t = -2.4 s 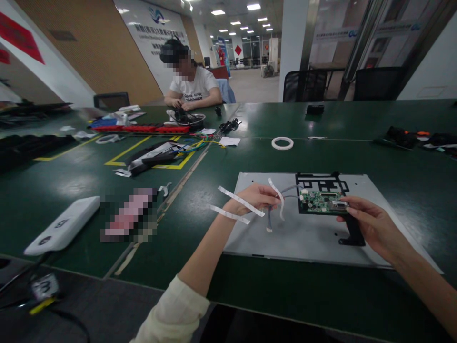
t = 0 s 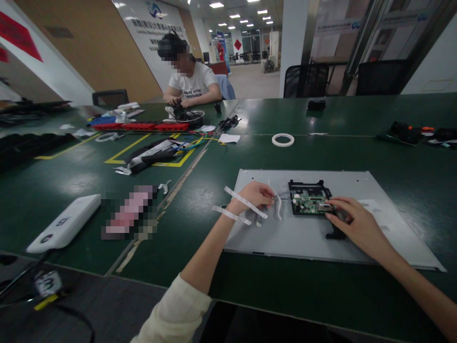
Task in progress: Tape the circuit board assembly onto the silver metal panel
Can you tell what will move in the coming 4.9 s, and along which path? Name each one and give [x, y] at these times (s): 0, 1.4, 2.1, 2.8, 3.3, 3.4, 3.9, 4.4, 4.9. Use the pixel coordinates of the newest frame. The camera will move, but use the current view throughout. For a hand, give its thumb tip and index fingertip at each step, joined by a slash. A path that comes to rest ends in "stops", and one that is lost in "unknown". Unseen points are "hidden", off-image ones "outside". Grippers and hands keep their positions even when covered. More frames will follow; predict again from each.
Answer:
white tape strip: [278, 202] [270, 199] [273, 201] [270, 201] [279, 191] [285, 192] [289, 189] [282, 197] [277, 200]
left hand: [274, 203]/[274, 199] [262, 205]/[264, 201] [267, 206]/[267, 201] [267, 193]/[274, 195] [280, 188]/[284, 186] [283, 190]/[288, 187] [282, 184]/[284, 169] [274, 179]/[273, 182] [271, 186]/[269, 183]
right hand: [329, 214]/[326, 204] [324, 219]/[319, 208] [328, 218]/[324, 209] [328, 216]/[323, 209] [329, 202]/[321, 196] [317, 200]/[308, 193] [295, 207]/[294, 204] [290, 209]/[285, 203] [288, 224]/[278, 201]

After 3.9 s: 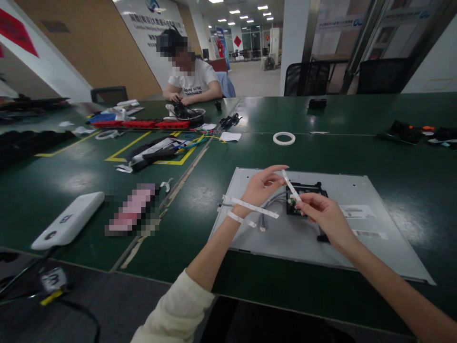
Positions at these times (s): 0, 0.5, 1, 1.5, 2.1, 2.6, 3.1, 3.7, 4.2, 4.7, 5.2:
white tape strip: [291, 187] [284, 195] [278, 199] [275, 199] [272, 201] [273, 202] [274, 206] [280, 205] stops
white tape strip: [251, 207] [241, 196] [243, 195] [249, 200] [253, 202] [255, 204] [253, 203] [261, 211] [322, 168] [328, 176] [326, 184]
white tape strip: [237, 217] [230, 211] [231, 210] [236, 213] [242, 214] [241, 215] [241, 215] [249, 224] [249, 219] [266, 203] [271, 207]
left hand: [284, 182]/[286, 167] [276, 177]/[275, 180] [273, 184]/[271, 181] [270, 187]/[269, 185] [269, 189]/[271, 186] [268, 189]/[273, 178] [265, 188]/[271, 187] [286, 189]/[290, 190] [274, 178]/[279, 174] [309, 174]/[319, 169] [309, 180]/[315, 177]
right hand: [297, 204]/[296, 202] [292, 207]/[286, 201] [290, 221]/[280, 199] [289, 213]/[280, 213] [281, 219]/[272, 215] [279, 229]/[272, 223] [283, 234]/[276, 236] [285, 219]/[282, 211] [341, 182]/[340, 178] [340, 184]/[338, 181] [336, 189]/[334, 188]

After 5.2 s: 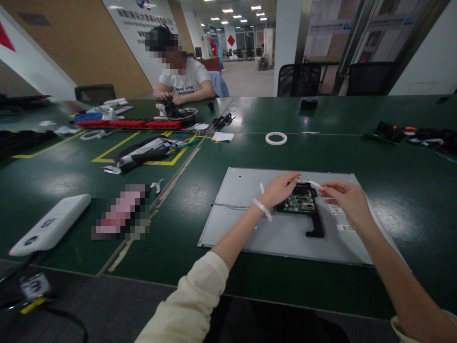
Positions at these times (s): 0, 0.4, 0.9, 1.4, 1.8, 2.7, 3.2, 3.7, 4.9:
white tape strip: [262, 207] [263, 207] [264, 208] [264, 208] [263, 208] [267, 217] [304, 199] [323, 216] [317, 222]
left hand: [298, 180]/[304, 176] [298, 182]/[303, 181] [298, 182]/[303, 181] [299, 183]/[302, 180] [298, 180]/[302, 176] [300, 168]/[306, 164] [308, 192]/[307, 206] [315, 217]/[312, 229] [308, 223]/[297, 233]
right hand: [323, 188]/[322, 187] [323, 194]/[322, 189] [321, 199]/[321, 196] [325, 203]/[327, 199] [327, 204]/[325, 206] [280, 235]/[277, 232] [317, 200]/[316, 206] [326, 213]/[329, 219] [325, 223]/[332, 228]

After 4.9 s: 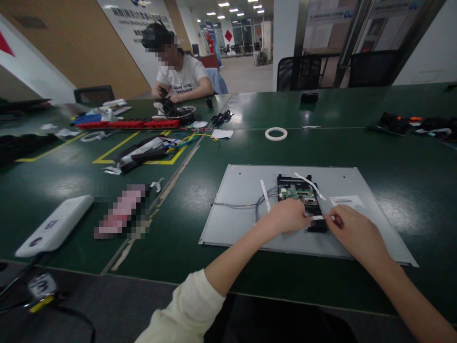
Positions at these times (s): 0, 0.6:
left hand: [310, 219]/[299, 229] [299, 224]/[288, 230]
right hand: [327, 218]/[334, 223] [344, 212]/[342, 206]

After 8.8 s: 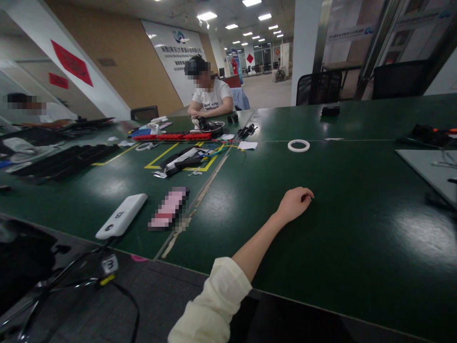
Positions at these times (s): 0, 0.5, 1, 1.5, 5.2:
circuit board assembly with black bracket and cables: [450, 165] [408, 175] [375, 183] [349, 190] [324, 211]
white tape strip: hidden hidden hidden [312, 180] [295, 190]
white tape strip: hidden hidden hidden [364, 218] [326, 239]
left hand: [311, 198]/[316, 199] [310, 198]/[315, 199] [304, 191]/[310, 190] [284, 172]/[294, 177] [306, 200]/[306, 194]

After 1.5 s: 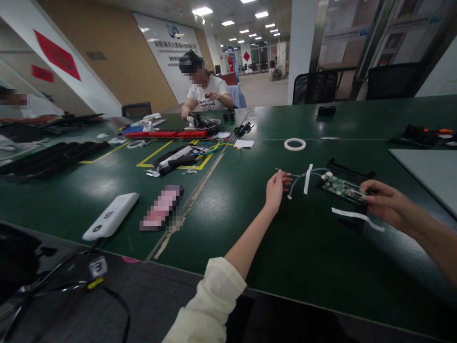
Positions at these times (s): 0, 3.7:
circuit board assembly with black bracket and cables: [344, 189] [320, 210]
white tape strip: [308, 179] [291, 189]
white tape strip: [358, 216] [321, 237]
left hand: [280, 171]/[290, 176] [301, 199]/[302, 193]

